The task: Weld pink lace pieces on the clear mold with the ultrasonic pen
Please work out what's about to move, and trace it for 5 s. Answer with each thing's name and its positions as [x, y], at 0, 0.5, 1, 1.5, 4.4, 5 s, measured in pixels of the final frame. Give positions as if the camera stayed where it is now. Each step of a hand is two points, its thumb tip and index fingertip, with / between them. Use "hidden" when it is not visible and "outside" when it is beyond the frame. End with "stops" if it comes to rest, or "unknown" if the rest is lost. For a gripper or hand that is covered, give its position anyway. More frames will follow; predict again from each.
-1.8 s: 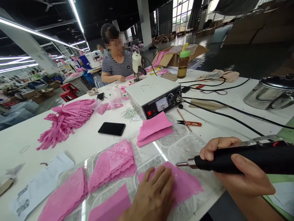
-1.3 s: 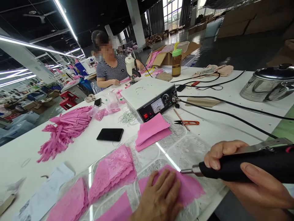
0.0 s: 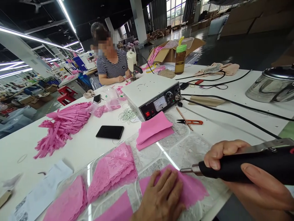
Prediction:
black ultrasonic welding pen: [246, 165] [245, 165] [267, 174] [265, 172] [192, 212] hidden
pink lace piece with mesh lining: [117, 211] [117, 211] [117, 211] [117, 211] [130, 219] outside
left hand: [186, 205]/[182, 182] [185, 204]/[182, 182] [185, 204]/[184, 182] [185, 203]/[184, 182] outside outside
right hand: [244, 162]/[232, 155] [235, 162]/[226, 159] [267, 166]/[255, 160] [257, 169]/[242, 162] outside outside

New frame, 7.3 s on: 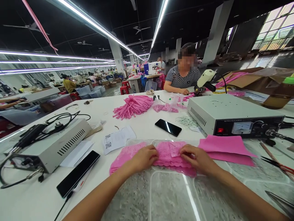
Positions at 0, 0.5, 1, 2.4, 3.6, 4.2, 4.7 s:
pink lace piece: hidden [179, 153] [179, 158] [155, 199] stops
pink lace piece: hidden hidden hidden [166, 155] [166, 154] [174, 149] [220, 194]
left hand: [156, 157]/[158, 161] [172, 155]/[175, 141] [180, 156]/[176, 153] [152, 170]/[155, 167] [159, 158]/[163, 148] [172, 147]/[173, 144] [205, 177]/[210, 175]
right hand: [181, 154]/[181, 158] [183, 147]/[183, 150] [187, 147]/[187, 150] [164, 161]/[161, 164] [164, 152]/[167, 155] [175, 141]/[177, 144] [246, 190]/[254, 208]

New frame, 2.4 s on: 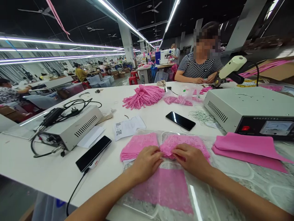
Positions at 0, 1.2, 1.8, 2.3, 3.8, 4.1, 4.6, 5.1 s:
pink lace piece: [177, 147] [176, 146] [187, 142] [237, 192] [240, 208] stops
pink mesh lining piece: hidden hidden hidden hidden hidden [248, 141] [244, 145] [241, 140]
left hand: [162, 159]/[165, 157] [169, 149]/[174, 140] [184, 140]/[186, 137] [221, 174]/[227, 172] [190, 163]/[193, 167] [199, 151]/[202, 155] [226, 149]/[222, 142] [231, 145]/[226, 139]
right hand: [175, 153]/[171, 155] [176, 144]/[178, 147] [191, 134]/[191, 137] [273, 194]/[279, 213] [277, 206]/[274, 201] [241, 151]/[236, 143] [230, 147]/[232, 145] [233, 142]/[232, 137]

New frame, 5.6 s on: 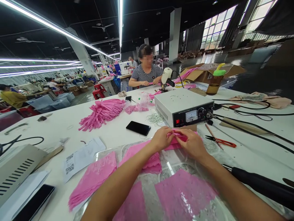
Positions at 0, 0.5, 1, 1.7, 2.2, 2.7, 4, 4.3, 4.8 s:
pink mesh lining piece: [177, 135] [178, 154] [186, 193] [186, 198] stops
pink mesh lining piece: hidden hidden hidden [179, 138] [177, 138] [177, 139] [139, 189] [125, 206] outside
left hand: [177, 133]/[175, 132] [172, 162]/[171, 163] [166, 186]/[171, 174] [172, 144]/[170, 139] [171, 143]/[170, 138] [171, 139]/[170, 135] [144, 199]/[146, 177] [127, 192]/[130, 183] [107, 217]/[107, 215]
right hand: [174, 134]/[174, 131] [186, 147]/[182, 149] [206, 184]/[220, 199] [176, 143]/[176, 140] [173, 143]/[173, 138] [174, 141]/[174, 137] [136, 173]/[146, 177] [125, 186]/[138, 186] outside/[141, 214]

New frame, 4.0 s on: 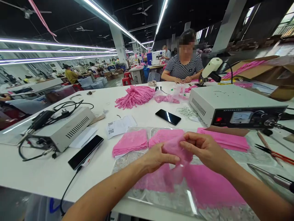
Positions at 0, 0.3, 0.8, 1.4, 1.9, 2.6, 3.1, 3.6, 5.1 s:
pink mesh lining piece: [177, 155] [164, 162] [155, 170] [153, 175] [151, 166] [153, 170] [153, 173] [156, 178] [151, 177]
left hand: [184, 161]/[181, 150] [170, 152]/[166, 149] [151, 162]/[146, 163] [136, 170]/[135, 160] [135, 166]/[135, 173] [131, 172]/[134, 181] [130, 177]/[138, 181] [164, 162]/[164, 165] [163, 167]/[168, 165]
right hand: [179, 142]/[183, 149] [167, 147]/[174, 154] [163, 171]/[173, 174] [165, 165]/[165, 167] [172, 167]/[165, 172] [175, 180]/[167, 186] [179, 175]/[172, 180] [176, 178]/[168, 182] [173, 169]/[171, 171]

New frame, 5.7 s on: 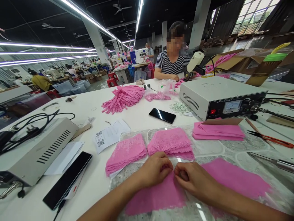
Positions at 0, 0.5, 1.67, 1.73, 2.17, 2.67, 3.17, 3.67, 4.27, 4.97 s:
pink mesh lining piece: [158, 195] [158, 194] [158, 196] [158, 196] [160, 195] [160, 195] [158, 194] [157, 190] [175, 176] [218, 151]
left hand: [168, 170]/[173, 173] [165, 168]/[169, 172] [167, 169]/[170, 172] [167, 170]/[170, 172] [168, 168]/[170, 172] [171, 167]/[171, 171] [167, 167]/[169, 170] [166, 164]/[169, 167] [176, 154]/[176, 157] [208, 132]/[207, 134]
right hand: [179, 177]/[180, 182] [181, 183]/[181, 188] [182, 187]/[187, 190] [182, 186]/[186, 189] [180, 183]/[188, 190] unknown

